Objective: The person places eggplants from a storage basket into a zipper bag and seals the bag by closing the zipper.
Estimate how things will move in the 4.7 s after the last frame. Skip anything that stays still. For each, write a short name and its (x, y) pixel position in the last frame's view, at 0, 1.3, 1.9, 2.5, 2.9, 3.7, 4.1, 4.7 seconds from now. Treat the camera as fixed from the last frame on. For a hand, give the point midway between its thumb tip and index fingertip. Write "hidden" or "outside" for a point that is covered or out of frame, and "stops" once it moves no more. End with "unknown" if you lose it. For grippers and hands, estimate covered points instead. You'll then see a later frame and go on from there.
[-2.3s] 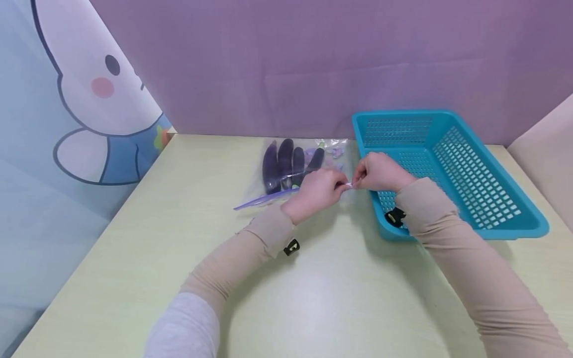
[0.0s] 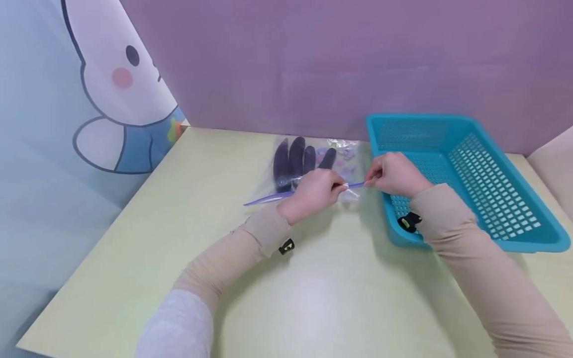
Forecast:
left hand: (346, 188) (337, 191) (332, 190) (327, 190) (325, 190) (318, 194) (314, 194) (310, 195)

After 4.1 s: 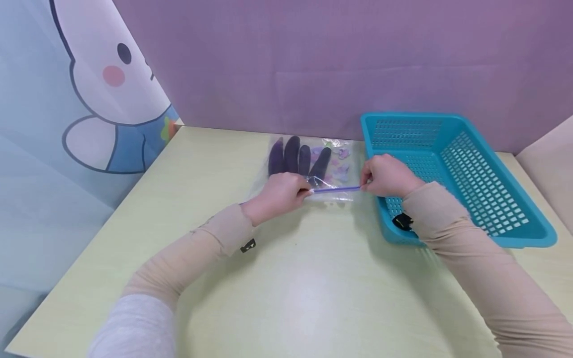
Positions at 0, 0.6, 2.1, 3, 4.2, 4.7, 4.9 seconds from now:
left hand: (310, 193) (306, 193) (294, 194) (289, 195) (280, 198) stops

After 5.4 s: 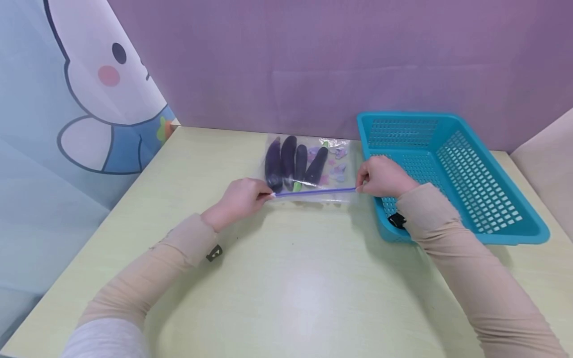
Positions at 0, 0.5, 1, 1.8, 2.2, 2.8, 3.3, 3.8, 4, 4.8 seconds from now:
left hand: (271, 196) (267, 196) (263, 195) (258, 194) (255, 193) (253, 193) (256, 193) stops

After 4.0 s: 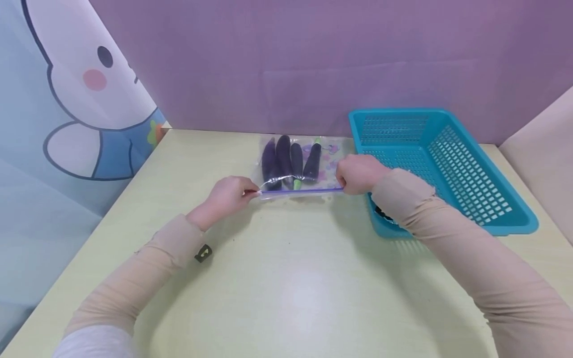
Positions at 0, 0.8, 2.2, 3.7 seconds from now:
right hand: (350, 182) (349, 183) (350, 182) (335, 205)

